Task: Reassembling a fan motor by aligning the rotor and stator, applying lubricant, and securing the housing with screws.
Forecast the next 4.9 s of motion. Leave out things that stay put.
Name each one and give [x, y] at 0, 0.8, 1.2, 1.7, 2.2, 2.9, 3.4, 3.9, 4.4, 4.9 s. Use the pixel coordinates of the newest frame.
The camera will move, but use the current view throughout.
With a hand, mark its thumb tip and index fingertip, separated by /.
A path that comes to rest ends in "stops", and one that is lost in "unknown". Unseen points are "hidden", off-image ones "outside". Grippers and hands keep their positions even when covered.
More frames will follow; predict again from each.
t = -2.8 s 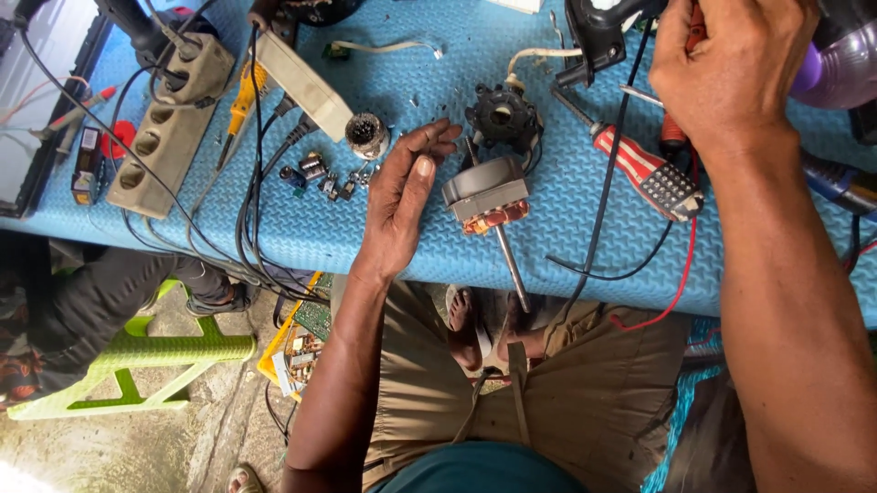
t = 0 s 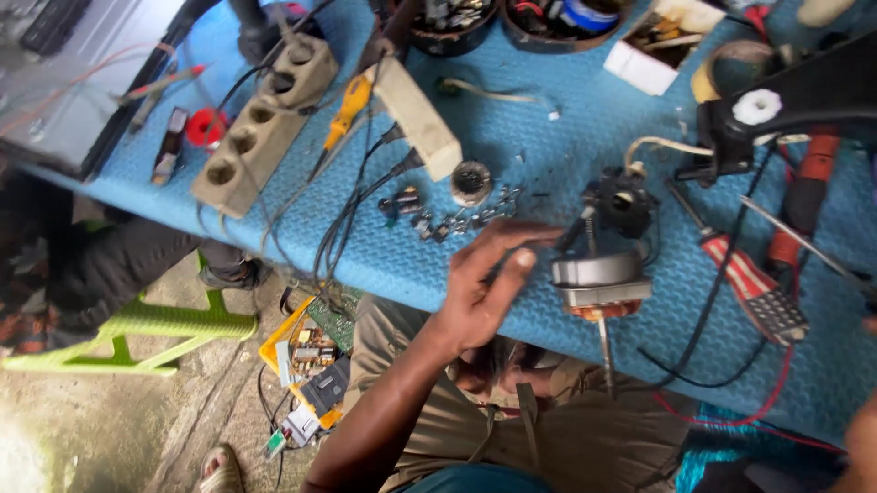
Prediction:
fan motor with copper windings and shaft: [600, 283] [591, 286] [599, 282] [596, 281] [559, 291] [602, 288] [596, 298] [601, 293] stops
roll of beige tape: [733, 73] [733, 73] hidden hidden hidden outside hidden hidden hidden hidden
left hand: [526, 254]/[552, 237] [584, 312]/[581, 250] [591, 326]/[589, 254] [582, 319]/[580, 243] [558, 299]/[551, 238] [558, 296]/[557, 229] [538, 287]/[533, 236] [594, 354]/[593, 255] [590, 337]/[591, 254] [584, 326]/[585, 257]

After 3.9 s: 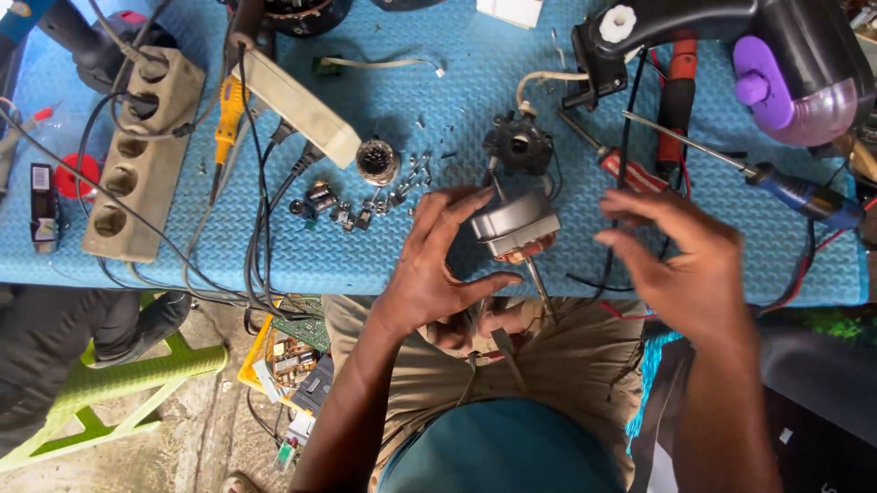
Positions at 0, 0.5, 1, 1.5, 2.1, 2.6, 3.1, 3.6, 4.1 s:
fan motor with copper windings and shaft: [517, 226] [515, 222] [511, 220] [515, 221] [515, 219] [519, 214] [518, 209] [510, 210] [508, 211]
left hand: [518, 283]/[490, 195] [513, 269]/[491, 194] [503, 261]/[486, 198] [501, 258]/[480, 203] [504, 255]/[484, 204] [505, 247]/[489, 195] [508, 245]/[492, 187] [502, 254]/[481, 190] [502, 256]/[480, 190]
right hand: [602, 236]/[607, 199] [543, 248]/[545, 181] [555, 233]/[532, 183] [558, 223]/[542, 184] [557, 220]/[539, 178] [615, 167]/[594, 173] [609, 163]/[598, 166] [596, 167]/[590, 167] [592, 165]/[587, 168]

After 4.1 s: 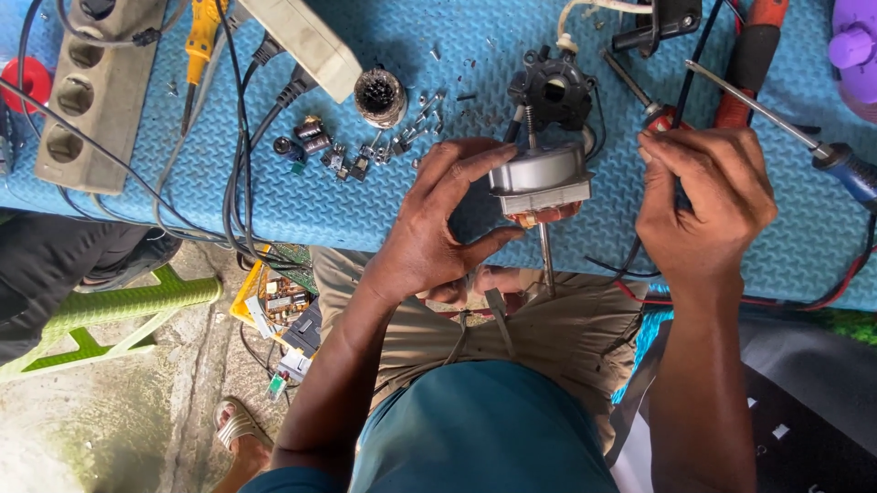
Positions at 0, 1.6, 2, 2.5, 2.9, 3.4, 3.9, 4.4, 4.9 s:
fan motor with copper windings and shaft: [540, 183] [542, 202] stops
grey metal motor end cover: hidden [435, 98] [436, 96] [465, 97] [445, 132] [436, 169] [435, 214] [428, 210] [421, 211]
left hand: [524, 234]/[510, 155] [460, 294]/[441, 271] [428, 278]/[405, 241] [415, 255]/[384, 210] [419, 193]/[410, 132] [403, 225]/[429, 186] [409, 256]/[477, 246] [354, 242]/[424, 218] [394, 267]/[397, 226]
right hand: [648, 135]/[642, 138] [445, 69]/[435, 8] [437, 47]/[431, 31] [475, 36]/[466, 15] [453, 63]/[438, 48] [505, 144]/[450, 94] [467, 225]/[432, 140] [462, 210]/[448, 137] [469, 250]/[462, 135]

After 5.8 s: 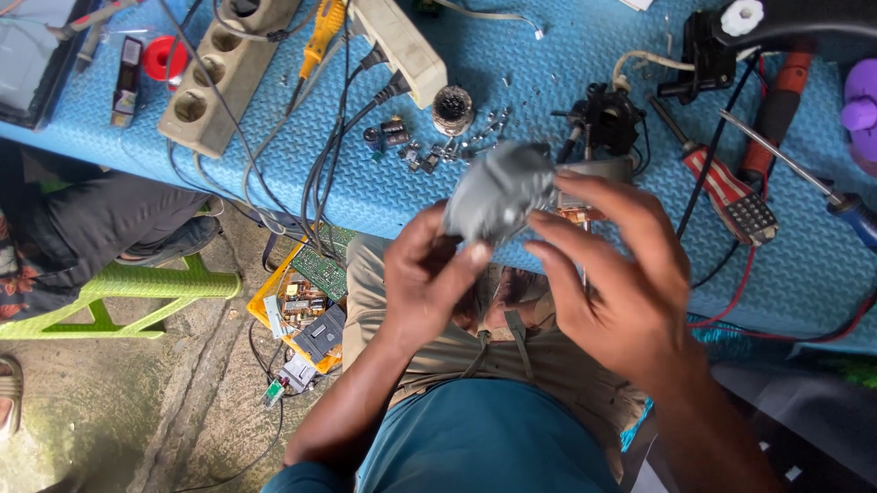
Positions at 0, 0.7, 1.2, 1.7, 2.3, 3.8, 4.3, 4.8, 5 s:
fan motor with copper windings and shaft: [592, 188] [592, 188] [592, 188] [592, 188] [596, 186] [596, 183] [601, 176] [593, 170] [592, 169]
grey metal motor end cover: [499, 194] [637, 356] [614, 334] [659, 371] [727, 258] [707, 196] stops
oil bottle with red nozzle: hidden hidden hidden hidden hidden outside outside [807, 138] [710, 222]
left hand: [484, 254]/[476, 232] [572, 396]/[588, 367] [514, 320]/[528, 287] [522, 276]/[508, 226] [576, 243]/[574, 148] [572, 219]/[579, 138] [578, 206]/[591, 122] [569, 204]/[572, 134] [567, 206]/[570, 135]
right hand: [546, 235]/[548, 213] [619, 420]/[655, 323] [597, 408]/[639, 297] [651, 450]/[677, 340] [663, 291]/[790, 257] outside unknown

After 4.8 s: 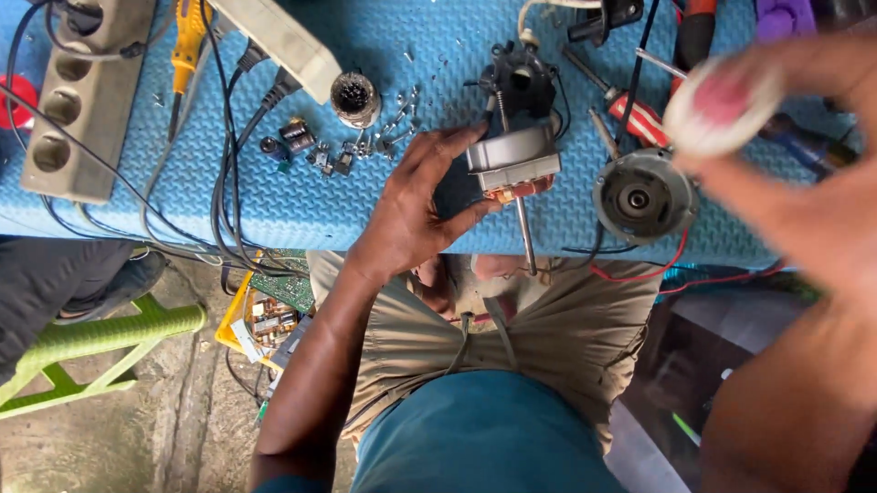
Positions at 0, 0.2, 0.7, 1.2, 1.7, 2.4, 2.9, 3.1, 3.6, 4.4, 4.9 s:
oil bottle with red nozzle: [718, 105] [637, 207] [616, 217] [604, 217] [603, 212] [601, 219] [602, 212] [604, 217] [606, 223] outside outside
right hand: [679, 145]/[730, 78] [628, 216]/[638, 180] [615, 220]/[605, 192] [604, 231]/[584, 195] [604, 227]/[583, 190] [593, 240]/[578, 200] [595, 229]/[579, 189] [593, 238]/[580, 195] [596, 242]/[583, 203] outside outside

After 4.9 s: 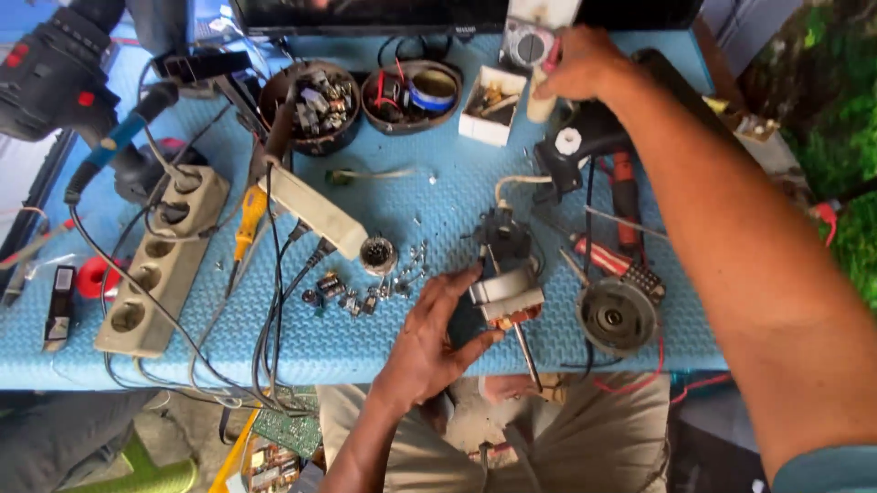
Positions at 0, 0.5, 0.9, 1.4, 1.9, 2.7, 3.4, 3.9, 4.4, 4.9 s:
fan motor with copper windings and shaft: [507, 297] [504, 287] [504, 287] [504, 287] [507, 284] [523, 287] [516, 283] [504, 280] stops
grey metal motor end cover: [617, 316] [617, 316] [617, 316] [611, 309] [622, 305] [682, 315] [571, 408] [543, 395] [535, 369] [535, 380]
left hand: [497, 329]/[478, 264] [479, 314]/[464, 262] [485, 405]/[515, 313] [494, 345]/[466, 275] [500, 325]/[490, 261] [523, 323]/[522, 261] [515, 321]/[504, 262] [505, 317]/[488, 256] stops

